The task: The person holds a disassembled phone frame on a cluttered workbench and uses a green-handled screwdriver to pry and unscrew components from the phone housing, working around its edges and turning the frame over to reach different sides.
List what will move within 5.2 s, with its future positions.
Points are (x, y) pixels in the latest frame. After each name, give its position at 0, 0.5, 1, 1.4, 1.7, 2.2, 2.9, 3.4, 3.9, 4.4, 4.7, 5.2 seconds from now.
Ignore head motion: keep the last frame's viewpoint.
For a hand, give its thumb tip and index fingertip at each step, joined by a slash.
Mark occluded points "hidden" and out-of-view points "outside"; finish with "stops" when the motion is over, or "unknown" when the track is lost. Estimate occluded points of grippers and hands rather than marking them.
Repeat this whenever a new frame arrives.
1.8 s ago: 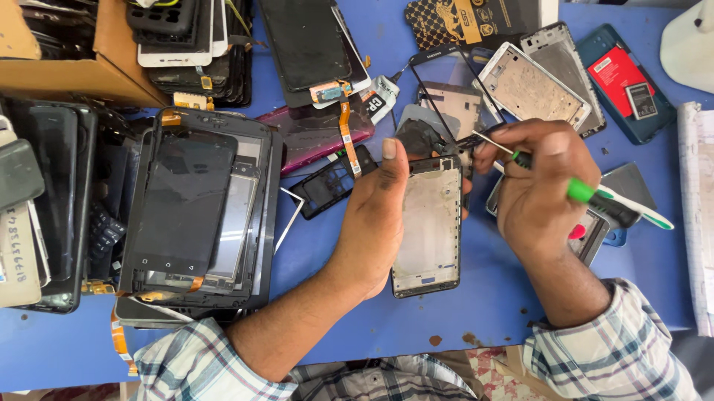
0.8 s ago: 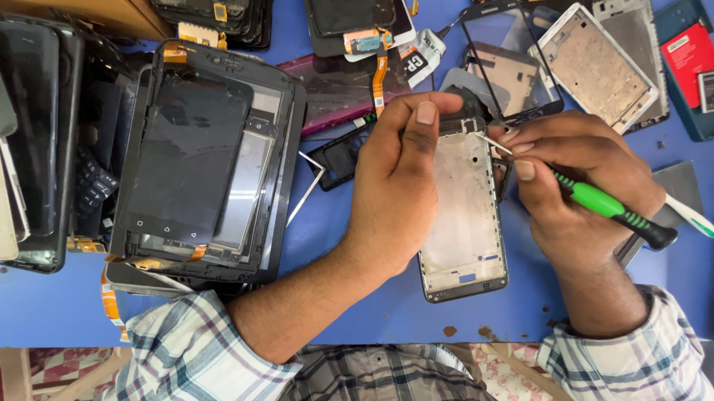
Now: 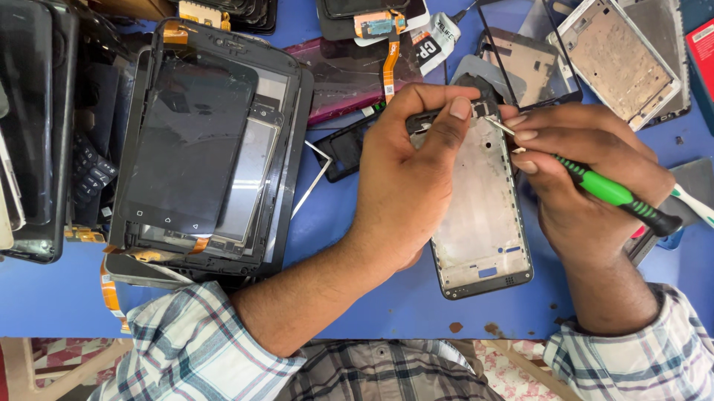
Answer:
silver phone frame with black rim: (474, 203) (473, 206) (479, 212) (479, 210) (477, 208) (481, 200) (488, 200) (481, 199) (477, 200) (480, 196) (499, 172) (528, 111)
green-handled screwdriver: (594, 183) (593, 182) (608, 190) (596, 196) (591, 191) (644, 192) (684, 200) (684, 201) (668, 169) (620, 156) (646, 137) (676, 119)
left hand: (462, 107)/(474, 102) (464, 112)/(480, 107) (468, 110)/(488, 112) (464, 111)/(484, 110) (469, 113)/(487, 111) (511, 135)/(505, 117) (528, 162)/(523, 138) (508, 166)/(520, 130) (500, 153)/(510, 118) (498, 148)/(501, 117) (480, 118)/(494, 133) (439, 94)/(491, 107)
right hand: (510, 148)/(528, 130) (514, 162)/(524, 140) (561, 160)/(542, 147) (536, 171)/(537, 151) (529, 175)/(538, 145) (595, 190)/(609, 139) (667, 201)/(627, 149) (658, 205)/(623, 149) (638, 141)/(628, 113) (552, 137)/(583, 116) (578, 113)/(608, 99) (620, 94)/(659, 72)

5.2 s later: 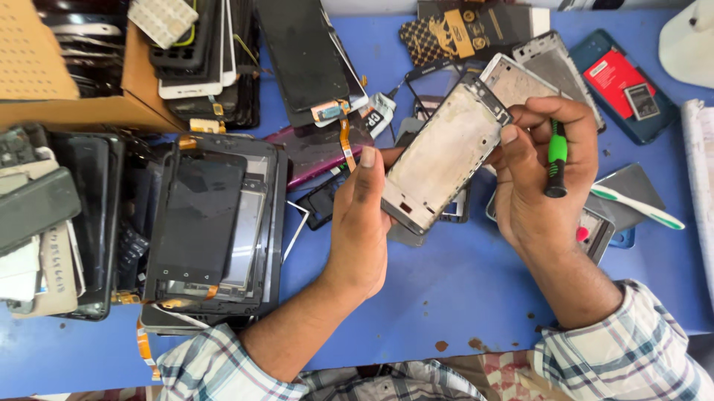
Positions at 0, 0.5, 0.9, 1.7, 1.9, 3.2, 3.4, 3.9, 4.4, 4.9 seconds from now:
silver phone frame with black rim: (444, 154) (428, 137) (397, 147) (360, 131) (352, 131) (331, 146) (331, 145) (330, 144) (339, 142) (343, 147)
green-handled screwdriver: (557, 143) (515, 153) (483, 186) (465, 241) (465, 235) (473, 226) (474, 223) (475, 223) (480, 226) (493, 227)
left hand: (365, 154)/(419, 155) (435, 182)/(421, 136) (429, 182)/(429, 129) (409, 153)/(363, 78) (403, 138)/(379, 80) (377, 140)/(402, 118) (375, 137)/(401, 121) (374, 140)/(398, 122) (376, 139)/(406, 119) (382, 142)/(418, 130)
right hand: (511, 131)/(535, 111) (466, 156)/(488, 111) (436, 187)/(446, 144) (437, 214)/(444, 187) (428, 208)/(445, 184) (434, 191)/(442, 179) (432, 192)/(441, 177) (428, 194)/(438, 181) (448, 203)/(457, 179) (465, 196)/(462, 179)

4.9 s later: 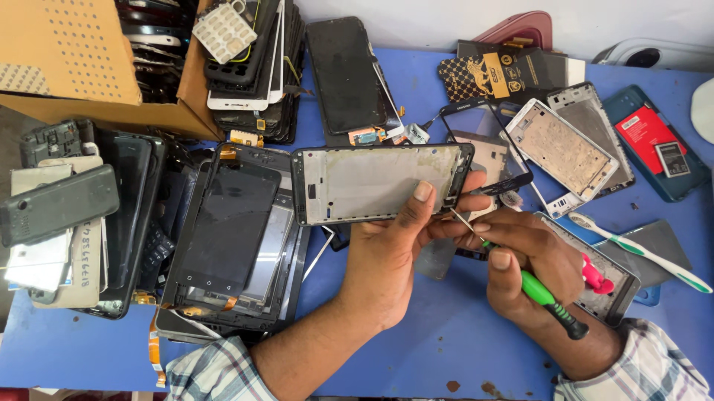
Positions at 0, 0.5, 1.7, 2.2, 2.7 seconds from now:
silver phone frame with black rim: (380, 183) (396, 184) hidden hidden (442, 236)
green-handled screwdriver: (527, 282) (554, 269) hidden hidden (489, 257)
left hand: (423, 184)/(457, 174) (429, 198)/(455, 209) outside outside outside
right hand: (499, 247)/(496, 227) (528, 231)/(531, 207) unknown

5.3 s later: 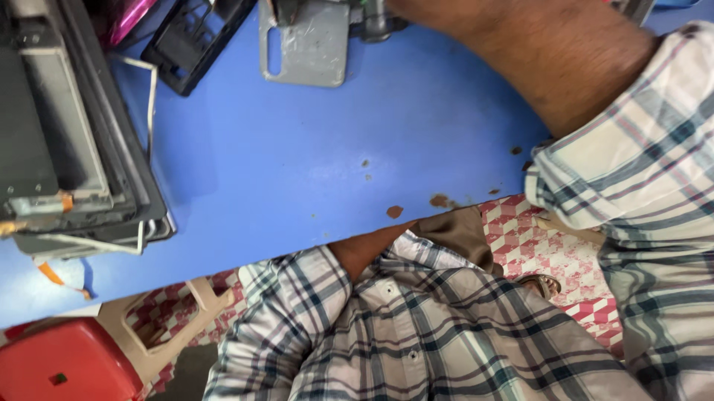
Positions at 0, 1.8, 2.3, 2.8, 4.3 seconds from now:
left hand: (403, 148)/(413, 154) (352, 314)/(336, 233) outside outside outside

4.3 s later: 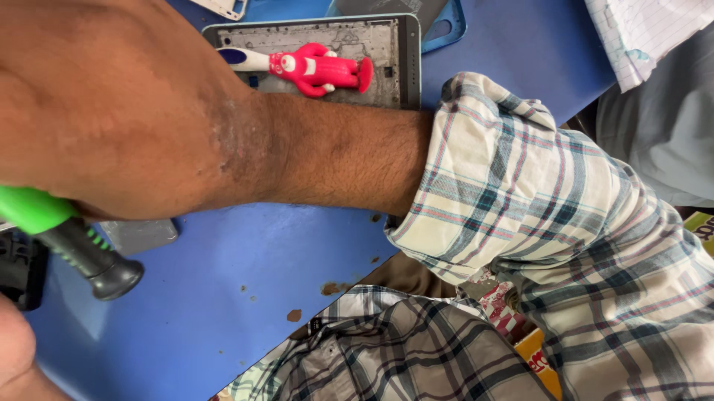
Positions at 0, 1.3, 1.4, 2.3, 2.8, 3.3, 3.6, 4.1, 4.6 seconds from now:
green-handled screwdriver: (28, 206) (37, 87) (44, 105) (50, 150) (48, 162) (53, 141) (96, 121) (67, 97) (71, 99)
right hand: (43, 150)/outside outside outside outside outside outside (2, 121)/(32, 123) outside outside

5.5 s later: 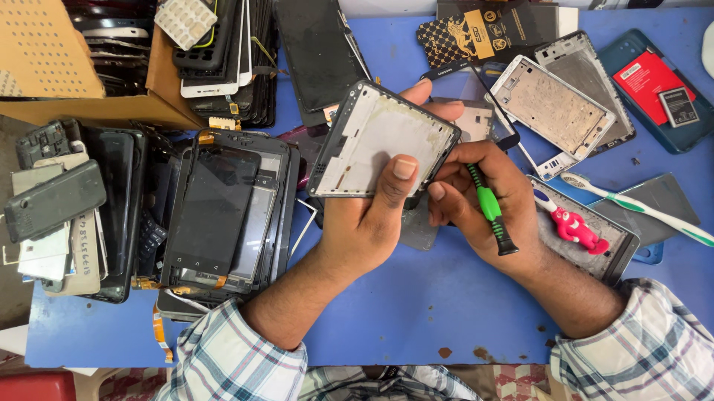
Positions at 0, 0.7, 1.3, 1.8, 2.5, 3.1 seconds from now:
silver phone frame with black rim: (385, 145) (397, 174) (431, 201) (455, 218) (461, 216) (434, 213)
left hand: (409, 160)/(416, 98) (426, 173)/(447, 136) (459, 190)/(449, 127) (477, 226)/(469, 135) (497, 233)/(505, 187) (464, 213)/(462, 184)
right hand: (438, 189)/(443, 160) (437, 187)/(443, 162) (439, 194)/(449, 160) (447, 185)/(460, 154) (455, 185)/(476, 152) (447, 177)/(460, 143)

